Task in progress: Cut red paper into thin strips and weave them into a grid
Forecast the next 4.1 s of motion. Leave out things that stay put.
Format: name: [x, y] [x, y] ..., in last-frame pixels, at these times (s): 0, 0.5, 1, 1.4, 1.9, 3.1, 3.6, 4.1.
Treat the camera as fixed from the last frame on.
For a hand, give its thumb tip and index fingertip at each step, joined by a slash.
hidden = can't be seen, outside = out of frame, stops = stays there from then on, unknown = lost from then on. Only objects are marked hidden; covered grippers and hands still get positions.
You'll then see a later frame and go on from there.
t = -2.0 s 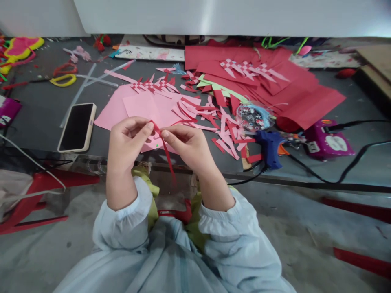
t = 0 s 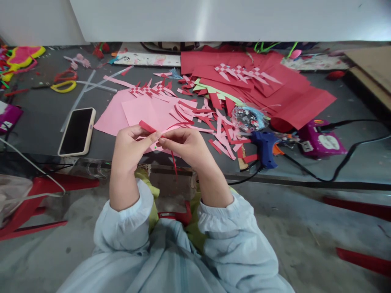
long red paper strip: [169, 150] [163, 147] [161, 141] [157, 137] [152, 132] [134, 119] [129, 117] [146, 132]
left hand: [163, 133]/[158, 134] [159, 128]/[152, 134] [166, 136]/[160, 137] [158, 127]/[151, 135] [158, 134]/[156, 135] [155, 133]/[153, 134] [169, 140]/[163, 141] [158, 135]/[153, 138]
right hand: [156, 143]/[157, 142] [157, 147]/[158, 144] [158, 146]/[158, 145] [158, 147]/[159, 145] [158, 144]/[159, 147] [159, 149]/[160, 153] [159, 146]/[158, 150] [165, 155]/[166, 164]

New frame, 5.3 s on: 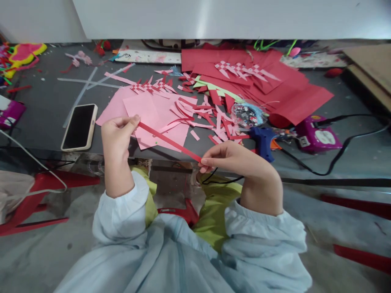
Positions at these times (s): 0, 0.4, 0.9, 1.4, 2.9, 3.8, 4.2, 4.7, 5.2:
long red paper strip: [169, 141] [168, 139] [158, 128] [154, 141] [171, 164] [172, 163] [178, 164] [173, 158] [171, 157]
left hand: [139, 117]/[137, 123] [135, 113]/[134, 120] [140, 113]/[135, 117] [133, 112]/[130, 116] [177, 162]/[168, 163] [173, 139]/[169, 141] [173, 133]/[169, 135] [176, 131]/[168, 134] [176, 128]/[168, 129]
right hand: [197, 164]/[200, 170] [197, 162]/[202, 168] [185, 154]/[190, 160] [177, 161]/[182, 167] [174, 133]/[172, 129] [168, 141]/[173, 138] [170, 133]/[175, 135] [169, 132]/[176, 134] [171, 128]/[176, 129]

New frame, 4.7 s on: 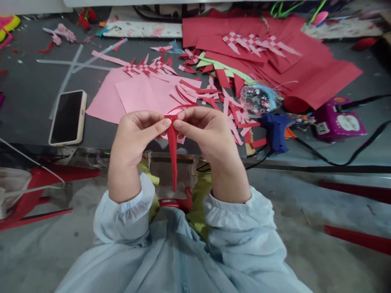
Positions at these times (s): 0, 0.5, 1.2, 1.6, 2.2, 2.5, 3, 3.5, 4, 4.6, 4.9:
long red paper strip: [173, 151] [172, 151] [177, 152] [175, 148] [177, 148] [172, 145] [173, 149] [168, 138] [169, 138] [169, 135] [170, 131]
left hand: [177, 120]/[167, 123] [176, 116]/[167, 118] [176, 116]/[166, 119] [176, 113]/[167, 117] [175, 117]/[167, 119] [173, 117]/[165, 118] [170, 112]/[163, 113] [174, 113]/[166, 115] stops
right hand: [169, 122]/[177, 123] [171, 117]/[176, 118] [172, 116]/[176, 116] [170, 117]/[174, 119] [172, 113]/[175, 116] [169, 117]/[173, 120] [169, 114]/[171, 117] [169, 114]/[171, 119] [168, 116]/[172, 120] [172, 111]/[173, 117] [170, 115]/[173, 119]

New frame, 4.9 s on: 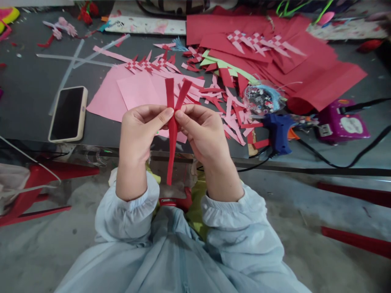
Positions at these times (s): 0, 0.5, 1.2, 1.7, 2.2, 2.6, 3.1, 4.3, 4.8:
long red paper strip: [173, 129] [175, 130] [172, 124] [173, 120] [174, 118] [175, 111] [171, 113] [170, 107] [173, 104]
left hand: [179, 109]/[171, 112] [180, 107]/[172, 110] [179, 109]/[171, 111] [180, 108]/[171, 111] [180, 106]/[172, 110] [182, 107]/[171, 111] [177, 104]/[170, 108] [177, 101]/[169, 104] [179, 109]/[170, 109]

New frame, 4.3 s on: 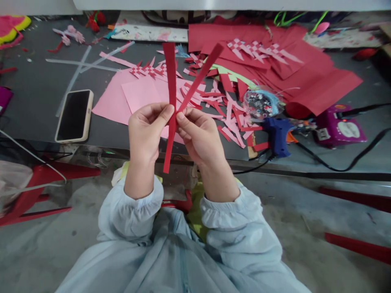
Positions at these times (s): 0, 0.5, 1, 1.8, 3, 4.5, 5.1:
long red paper strip: [173, 110] [176, 107] [172, 108] [179, 99] [182, 108] [173, 112] [170, 114]

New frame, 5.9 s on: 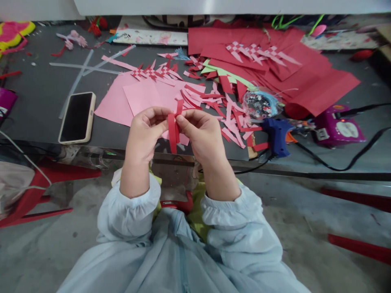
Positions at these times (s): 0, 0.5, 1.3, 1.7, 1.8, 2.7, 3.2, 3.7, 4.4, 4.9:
left hand: [181, 119]/[171, 115] [183, 119]/[174, 116] [181, 117]/[171, 113] [179, 117]/[168, 112] [180, 119]/[170, 113] [180, 119]/[171, 113] [179, 119]/[168, 112] [179, 121]/[169, 114] [179, 118]/[166, 115] [179, 112]/[154, 119]

